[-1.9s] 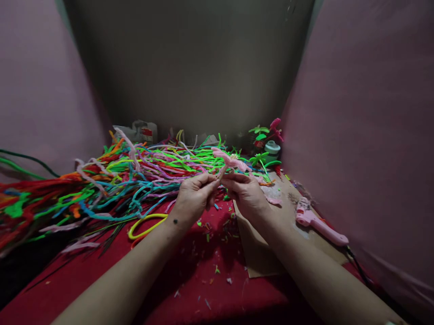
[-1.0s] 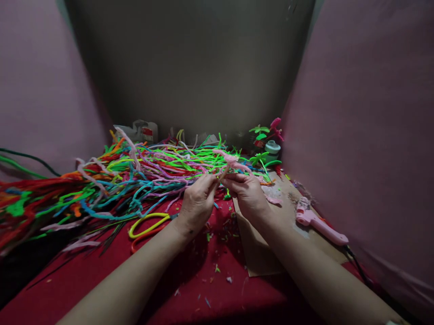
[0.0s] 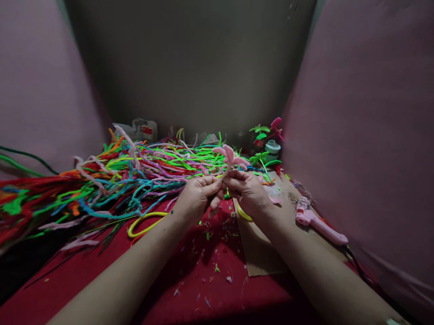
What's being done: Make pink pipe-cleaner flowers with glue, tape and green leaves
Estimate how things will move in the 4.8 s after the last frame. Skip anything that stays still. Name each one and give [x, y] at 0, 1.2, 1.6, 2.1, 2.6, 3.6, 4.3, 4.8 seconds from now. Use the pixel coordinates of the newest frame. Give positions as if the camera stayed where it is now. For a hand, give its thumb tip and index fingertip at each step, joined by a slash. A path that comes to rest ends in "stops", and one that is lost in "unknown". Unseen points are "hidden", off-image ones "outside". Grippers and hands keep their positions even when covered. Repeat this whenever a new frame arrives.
pink pipe-cleaner flower: [229, 162] [240, 157] [242, 158] [248, 157] [238, 151] [236, 153] [240, 154] [239, 156]
yellowish roll of clear tape: [244, 213] [235, 217] [235, 218] [242, 226] [228, 221] [215, 223] [221, 225] [224, 224]
left hand: [226, 181]/[223, 193] [228, 181]/[223, 192] [230, 187]/[230, 181] [223, 182]/[229, 186] [224, 185]/[217, 197] [219, 180]/[221, 191] stops
right hand: [224, 180]/[224, 178] [229, 178]/[231, 174] [231, 179]/[235, 179] [229, 178]/[228, 179] [224, 185]/[225, 178] [222, 178]/[225, 166] [226, 178]/[229, 175] [224, 182]/[225, 169]

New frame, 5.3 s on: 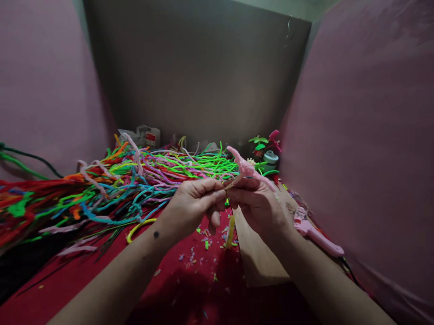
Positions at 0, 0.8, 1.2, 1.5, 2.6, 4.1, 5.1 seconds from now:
yellowish roll of clear tape: [231, 231] [227, 227] [224, 228] [235, 220] [237, 219] [227, 213] [229, 216]
left hand: [228, 194]/[225, 207] [220, 192]/[224, 198] [221, 190]/[222, 199] [227, 191]/[221, 202] stops
right hand: [227, 193]/[227, 178] [223, 192]/[224, 183] [224, 192]/[226, 188] [227, 191]/[228, 176] [228, 190]/[228, 185] [226, 190]/[230, 185] [225, 191]/[225, 188]

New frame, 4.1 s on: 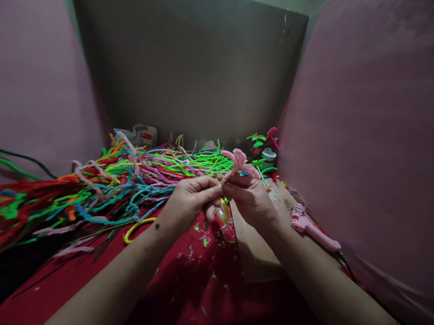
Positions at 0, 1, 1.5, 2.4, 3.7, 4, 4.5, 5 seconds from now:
yellowish roll of clear tape: [223, 211] [226, 214] [225, 222] [218, 214] [228, 214] [228, 215] [227, 216] [224, 217]
left hand: [223, 189]/[219, 201] [222, 191]/[220, 201] [225, 195]/[221, 204] [218, 187]/[220, 193] [224, 188]/[222, 196] [226, 189]/[221, 198] [211, 191]/[216, 196] [215, 188]/[217, 194]

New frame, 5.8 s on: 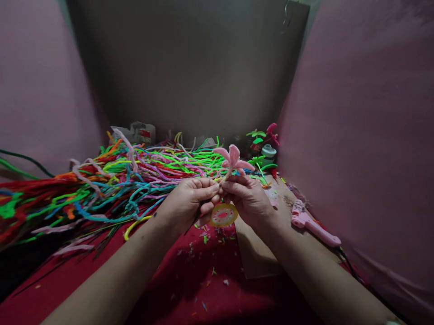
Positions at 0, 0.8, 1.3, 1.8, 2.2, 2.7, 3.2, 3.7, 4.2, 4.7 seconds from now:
pink pipe-cleaner flower: [232, 164] [229, 166] [233, 166] [235, 165] [234, 163] [234, 166] [242, 168] [238, 166] [234, 164] [231, 165]
yellowish roll of clear tape: [223, 215] [221, 219] [225, 215] [226, 210] [229, 201] [226, 211] [232, 211] stops
left hand: [224, 187]/[218, 198] [219, 181]/[217, 193] [220, 193]/[224, 186] [217, 190]/[225, 185] [220, 188]/[224, 189] [219, 191]/[221, 198] [219, 188]/[218, 187] [219, 187]/[222, 192] [219, 189]/[220, 185] [212, 187]/[215, 196]
right hand: [223, 185]/[223, 187] [221, 188]/[221, 188] [223, 185]/[224, 182] [222, 185]/[221, 182] [223, 186]/[221, 179] [220, 187]/[218, 180] [224, 185]/[226, 182] [222, 183]/[224, 180] [222, 184]/[224, 183] [218, 186]/[219, 186]

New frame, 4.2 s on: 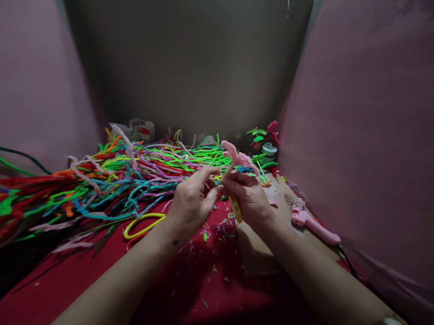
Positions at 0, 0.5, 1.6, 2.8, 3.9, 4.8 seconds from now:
pink pipe-cleaner flower: [235, 162] [233, 163] [234, 168] [220, 160] [231, 167] [230, 163]
yellowish roll of clear tape: [235, 208] [235, 208] [222, 214] [221, 192] [227, 196] [226, 194]
left hand: [219, 187]/[221, 183] [213, 185]/[216, 194] [219, 187]/[213, 200] [213, 178]/[204, 191] [222, 182]/[217, 197] [221, 184]/[218, 188]
right hand: [223, 182]/[225, 181] [219, 184]/[220, 184] [220, 188]/[221, 186] [214, 188]/[213, 188] [221, 185]/[218, 182] [222, 184]/[219, 181]

